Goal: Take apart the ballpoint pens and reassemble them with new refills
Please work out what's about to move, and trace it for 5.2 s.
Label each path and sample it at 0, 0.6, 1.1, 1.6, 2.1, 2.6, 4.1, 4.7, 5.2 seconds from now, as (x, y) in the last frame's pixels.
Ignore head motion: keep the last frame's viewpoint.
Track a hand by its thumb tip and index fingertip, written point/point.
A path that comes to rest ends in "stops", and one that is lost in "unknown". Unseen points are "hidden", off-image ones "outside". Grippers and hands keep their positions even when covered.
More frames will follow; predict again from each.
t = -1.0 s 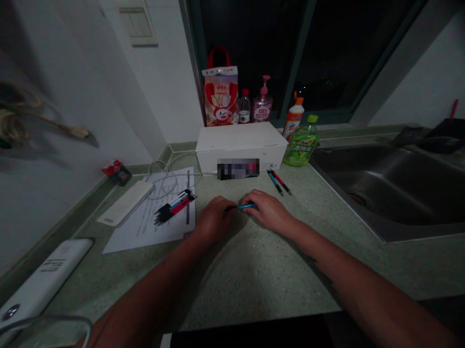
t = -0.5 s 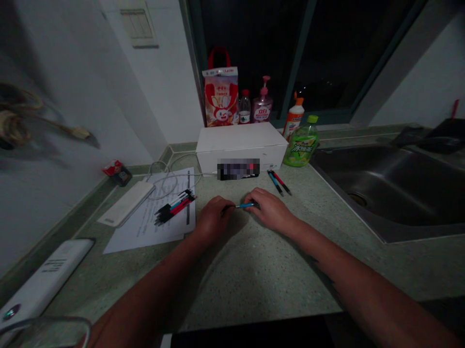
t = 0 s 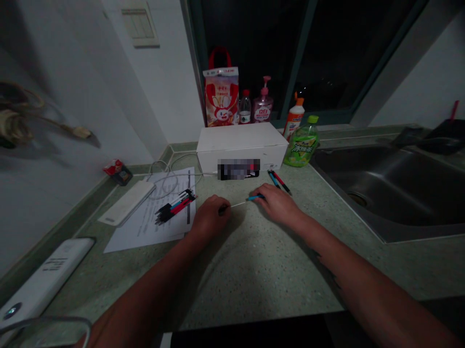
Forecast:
blue pen barrel: (255, 197) (255, 205) (247, 205) stops
black pen grip section: (223, 209) (221, 207) (221, 207) (224, 208) (225, 209) (226, 212) (240, 205) (245, 203) (247, 204)
thin white pen refill: (238, 204) (232, 201) (234, 201) (239, 202) (246, 205) (247, 216) stops
right hand: (255, 199)/(253, 198) (255, 205)/(251, 203) (246, 206)/(244, 199) (250, 201)/(249, 203) (257, 201)/(255, 204) (260, 212)/(257, 214) (247, 202)/(249, 211) (243, 207)/(242, 205) (246, 208)/(244, 205)

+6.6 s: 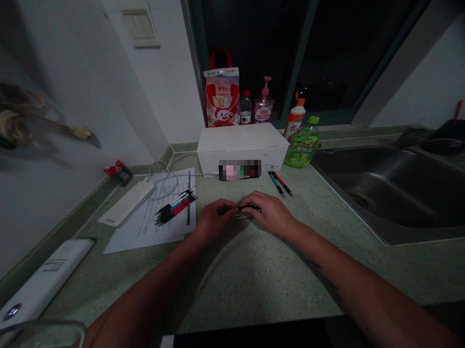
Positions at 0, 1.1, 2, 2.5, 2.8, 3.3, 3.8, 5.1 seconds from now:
black pen grip section: (246, 207) (246, 206) (245, 205) (248, 217) (249, 225) stops
left hand: (238, 210)/(237, 210) (236, 208)/(236, 207) (235, 208)/(236, 207) (239, 220)/(241, 218) (237, 218)/(239, 218) (229, 211)/(232, 214) (229, 212)/(231, 215) (232, 210)/(233, 212)
right hand: (244, 210)/(242, 208) (243, 209)/(242, 206) (244, 209)/(244, 208) (247, 209)/(247, 211) (253, 214)/(252, 215) (256, 212)/(257, 214) (256, 211)/(256, 213) (246, 210)/(246, 208)

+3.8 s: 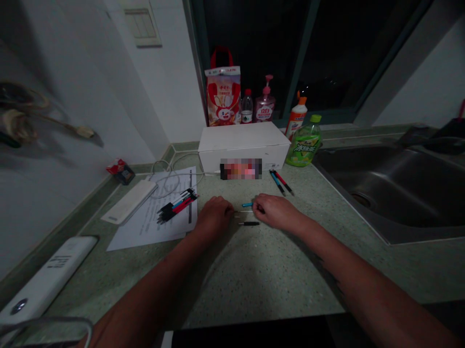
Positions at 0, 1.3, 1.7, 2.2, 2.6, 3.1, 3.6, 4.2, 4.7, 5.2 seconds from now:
blue pen barrel: (248, 205) (247, 207) (245, 203) (254, 193) (256, 192) (249, 202) (254, 192) hidden hidden (248, 203)
black pen grip section: (251, 223) (251, 223) (251, 223) (251, 223) (251, 223) (251, 223) (251, 224) (227, 194) (230, 198) (235, 204)
thin white pen refill: (245, 213) (242, 212) (243, 213) (244, 205) (239, 196) (239, 202) (247, 190) (245, 193) (245, 197) hidden
left hand: (230, 211)/(232, 214) (234, 208)/(234, 210) (238, 210)/(237, 203) (228, 206)/(231, 209) (223, 198)/(228, 199) (230, 203)/(235, 203) (244, 223)/(246, 219) (221, 198)/(222, 197) (224, 200)/(227, 199) (230, 205)/(232, 204)
right hand: (257, 210)/(257, 212) (247, 209)/(248, 206) (247, 207)/(242, 201) (256, 195)/(252, 192) (263, 193)/(254, 190) (254, 201)/(244, 199) (260, 196)/(247, 187) (263, 197)/(247, 192) (262, 201)/(245, 196) (251, 204)/(245, 202)

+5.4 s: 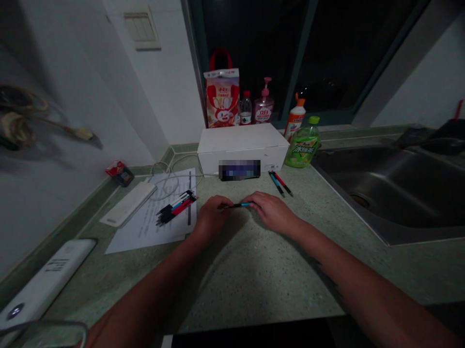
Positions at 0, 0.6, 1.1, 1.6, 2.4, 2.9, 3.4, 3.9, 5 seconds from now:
blue pen barrel: (248, 205) (249, 203) (248, 204) (248, 204) (251, 197) (252, 197) (254, 189) (286, 178) (286, 178)
black pen grip section: (234, 206) (234, 204) (236, 205) (236, 205) (235, 202) (245, 213) (247, 207) hidden hidden
left hand: (230, 209)/(231, 205) (231, 205)/(230, 202) (232, 205)/(231, 202) (231, 204)/(230, 204) (230, 205)/(230, 205) (241, 223)/(241, 222) (241, 219)/(240, 215) (227, 208)/(229, 203) (198, 201)/(195, 204)
right hand: (250, 205)/(244, 205) (250, 204)/(244, 204) (250, 205)/(243, 205) (250, 205)/(243, 205) (252, 197)/(252, 194) (249, 195)/(248, 181) (247, 198)/(243, 189) (289, 180)/(289, 176) (269, 188)/(266, 182)

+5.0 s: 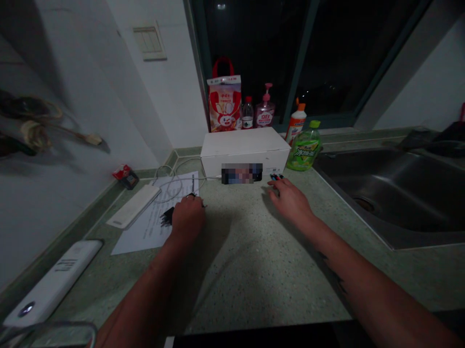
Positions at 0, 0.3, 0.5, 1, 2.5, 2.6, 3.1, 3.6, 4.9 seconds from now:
red pen barrel: hidden hidden hidden (235, 210) (245, 209) (248, 208) (249, 212) (251, 212) (246, 209)
left hand: (201, 204)/(199, 206) (204, 206)/(203, 208) (219, 210)/(220, 211) (226, 213)/(226, 215) (234, 212)/(238, 213) (234, 211)/(238, 218) (236, 215)/(240, 213) stops
right hand: (271, 191)/(268, 185) (263, 196)/(259, 193) (256, 201)/(252, 199) (246, 213)/(242, 208) (250, 209)/(246, 211) (251, 209)/(247, 210) (248, 213)/(247, 214) (246, 214)/(245, 214) (247, 211)/(243, 210)

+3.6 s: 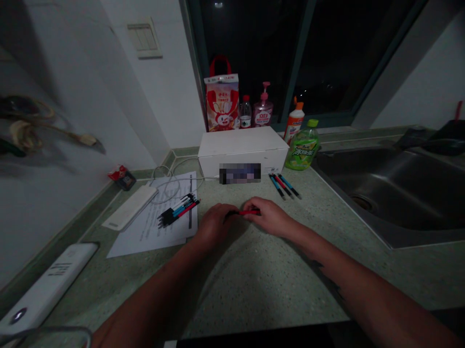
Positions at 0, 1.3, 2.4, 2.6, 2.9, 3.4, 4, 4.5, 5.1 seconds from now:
red pen barrel: (249, 213) (243, 210) (243, 204) stops
black pen grip section: (233, 215) (229, 215) (220, 210) (220, 211) (228, 215) (225, 213) (228, 212) (237, 211) (244, 207)
thin white pen refill: hidden hidden (232, 203) (233, 203) (238, 208) (243, 206) (244, 218) stops
left hand: (234, 215)/(238, 214) (234, 215)/(237, 212) (224, 208)/(226, 209) (225, 208)/(227, 209) (233, 214)/(236, 210) (230, 211)/(233, 210) (227, 210)/(230, 208) (235, 214)/(239, 208) (231, 209)/(234, 210)
right hand: (244, 214)/(243, 214) (245, 211)/(241, 210) (247, 204)/(243, 204) (244, 207)/(240, 202) (240, 213)/(238, 209) (252, 203)/(251, 204) (254, 215)/(252, 215) (245, 212)/(241, 211) (244, 211)/(240, 206)

